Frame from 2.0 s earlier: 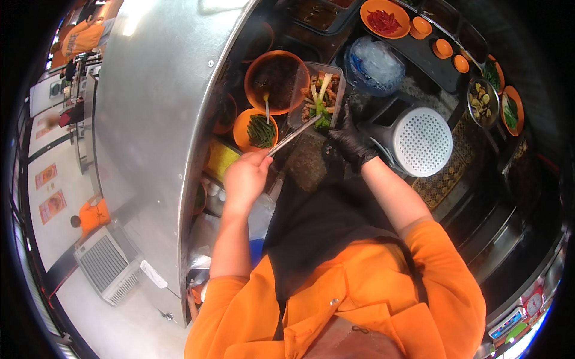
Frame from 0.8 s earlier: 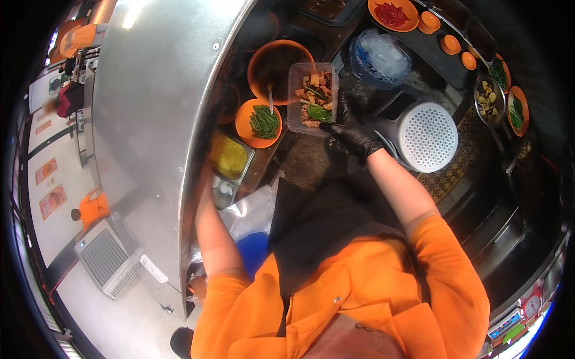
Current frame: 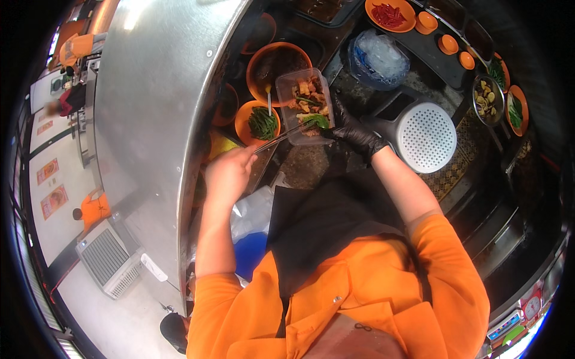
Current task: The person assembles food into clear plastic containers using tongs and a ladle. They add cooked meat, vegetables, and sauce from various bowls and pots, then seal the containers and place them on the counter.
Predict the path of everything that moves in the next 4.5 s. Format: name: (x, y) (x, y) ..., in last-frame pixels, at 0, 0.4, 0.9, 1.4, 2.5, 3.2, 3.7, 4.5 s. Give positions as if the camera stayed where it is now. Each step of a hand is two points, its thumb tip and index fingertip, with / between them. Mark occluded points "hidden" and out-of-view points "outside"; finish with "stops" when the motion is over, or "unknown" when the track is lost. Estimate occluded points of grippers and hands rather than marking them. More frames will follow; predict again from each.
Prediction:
metal tongs: (282, 137) (279, 138) (284, 138) (225, 127) (279, 125) (379, 90) (439, 77) (512, 94)
clear plastic food container with meat: (305, 106) (301, 106) (303, 106) (305, 106) (301, 120) (314, 115) (436, 134) (494, 166)
small green vegetable leaf: (315, 120) (314, 115) (310, 122) (247, 105) hidden hidden hidden hidden
left hand: (255, 157)/(255, 147) (254, 164)/(250, 155) (260, 159)/(257, 147) (208, 163)/(209, 159) (241, 149)/(250, 131) (214, 166)/(209, 160) (412, 83)/(412, 67) (513, 81)/(506, 79)

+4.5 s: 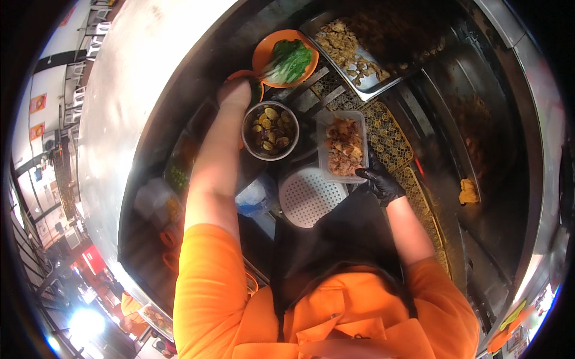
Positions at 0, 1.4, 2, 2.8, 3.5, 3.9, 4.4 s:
metal tongs: (262, 75) (254, 110) (263, 71) (276, 109) (266, 74) (264, 72) (251, 71)
clear plastic food container with meat: (343, 146) (308, 84) (326, 98) (310, 89) (334, 107) (335, 105) (331, 100)
piece of bok choy: hidden (314, 78) (334, 94) (320, 87) (343, 106) (345, 106) (341, 101)
left hand: (242, 81)/(246, 82) (229, 124)/(229, 112) (248, 80)/(249, 76) (255, 128)/(255, 113) (250, 85)/(251, 81) (248, 83)/(249, 79) (233, 86)/(232, 79)
right hand: (356, 171)/(358, 142) (314, 107)/(330, 81) (332, 123)/(347, 98) (316, 110)/(327, 81) (343, 131)/(348, 105) (343, 130)/(350, 107) (339, 124)/(348, 100)

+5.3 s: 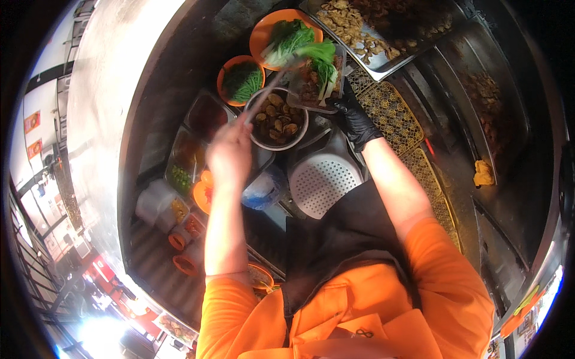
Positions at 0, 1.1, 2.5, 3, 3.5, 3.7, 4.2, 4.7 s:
metal tongs: (267, 92) (239, 103) hidden (217, 91) (229, 128) (244, 131) (266, 148) (252, 149)
clear plastic food container with meat: (317, 79) (318, 100) (301, 104) (296, 102) (308, 109) (326, 119) (329, 136) (323, 132)
piece of bok choy: (329, 79) (326, 97) hidden hidden hidden hidden hidden hidden
piece of bok choy: (314, 54) (320, 91) (306, 96) (300, 94) (312, 102) (330, 114) (333, 131) (326, 126)
left hand: (247, 125)/(247, 114) (232, 120)/(227, 118) (219, 75)/(218, 76) (198, 109)/(199, 100) (213, 146)/(211, 138) (228, 149)/(228, 148) (253, 163)/(254, 157) (240, 179)/(237, 171)
right hand: (329, 101)/(340, 77) (331, 122)/(335, 92) (314, 126)/(323, 95) (307, 125)/(320, 96) (323, 133)/(326, 104) (338, 144)/(338, 118) (341, 159)/(346, 130) (336, 156)/(340, 128)

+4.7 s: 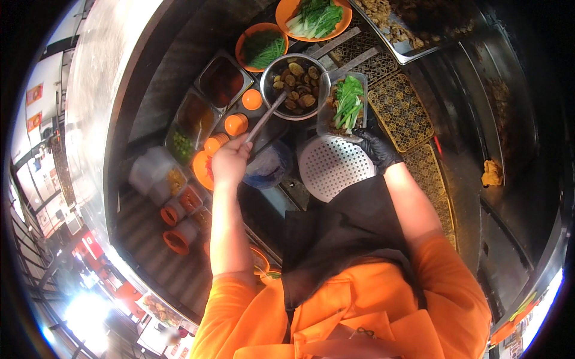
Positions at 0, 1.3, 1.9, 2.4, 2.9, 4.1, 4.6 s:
metal tongs: (267, 115) (270, 113) (281, 91) (276, 94) (273, 102) (293, 134) (214, 254)
clear plastic food container with meat: (343, 106) hidden (352, 102) (351, 103) (352, 105) (324, 100) (285, 203)
piece of bok choy: (348, 101) hidden (359, 95) (360, 96) (360, 97) (329, 85) (267, 197)
braised egg half: hidden hidden hidden hidden (291, 81) (335, 107) (301, 206)
left hand: (250, 145)/(247, 137) (248, 135)/(247, 126) (267, 107)/(264, 99) (258, 118)/(257, 111) (261, 119)/(256, 111) (270, 169)/(267, 158) (244, 287)/(218, 280)

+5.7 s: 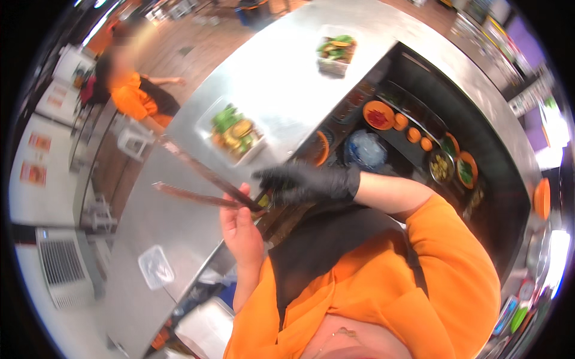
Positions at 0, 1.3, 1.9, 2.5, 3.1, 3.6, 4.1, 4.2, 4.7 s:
metal tongs: (207, 184) (412, 148) hidden hidden hidden hidden hidden hidden hidden
clear plastic lid: (156, 267) (156, 267) (156, 267) (156, 267) (156, 267) (156, 267) (171, 262) (180, 270) (187, 247)
clear plastic lid: (156, 267) (156, 267) (156, 267) (156, 267) (156, 267) (156, 267) (171, 262) (180, 270) (189, 245)
left hand: (242, 209)/(229, 190) (363, 117)/(356, 90) (298, 160)/(298, 163) (283, 161)/(276, 161) (378, 197)/(375, 194) (214, 272)/(206, 268) (202, 273)/(184, 269) (198, 283)/(186, 281) (223, 289)/(169, 242)
right hand: (271, 196)/(257, 176) (413, 171)/(413, 168) (369, 181)/(365, 175) (430, 291)/(432, 292) (428, 280)/(431, 274) (425, 214)/(424, 205) (327, 229)/(314, 218) (301, 240)/(281, 227) (225, 266)/(200, 245)

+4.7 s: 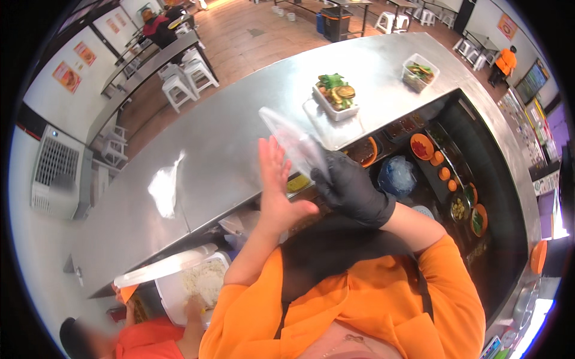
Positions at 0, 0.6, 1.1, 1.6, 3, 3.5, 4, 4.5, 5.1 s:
clear plastic food container with meat: (336, 97) (336, 97) (336, 97) (336, 97) (327, 102) (321, 103) (303, 104) (297, 99) (297, 99)
clear plastic food container with meat, greens and egg: (419, 74) (419, 74) (419, 74) (419, 74) (419, 74) (419, 74) (419, 74) (419, 74) (391, 86)
clear plastic lid: (292, 144) (375, 94) (384, 85) (352, 111) (326, 100) (321, 100) (302, 103) (296, 97) (296, 97)
clear plastic lid: (295, 143) (374, 95) (382, 87) (337, 38) (371, 67) (321, 70) (338, 55) (367, 66) (388, 82)
piece of bok choy: (332, 83) (332, 83) (332, 83) (332, 83) (334, 99) (335, 103) (311, 104) (306, 93) (306, 93)
left hand: (311, 198)/(257, 141) (414, 133)/(352, 77) (419, 120)/(351, 72) (383, 134)/(316, 92) (345, 121)/(324, 86) (343, 121)/(322, 88) (319, 120)/(298, 86) (377, 105)/(362, 58) (387, 116)/(377, 80)
right hand: (313, 183)/(303, 150) (388, 149)/(371, 88) (408, 130)/(373, 78) (352, 43)/(331, 43) (377, 63)/(361, 59) (330, 81)/(316, 75) (348, 65)/(334, 60) (379, 92)/(364, 84) (400, 76)/(394, 72)

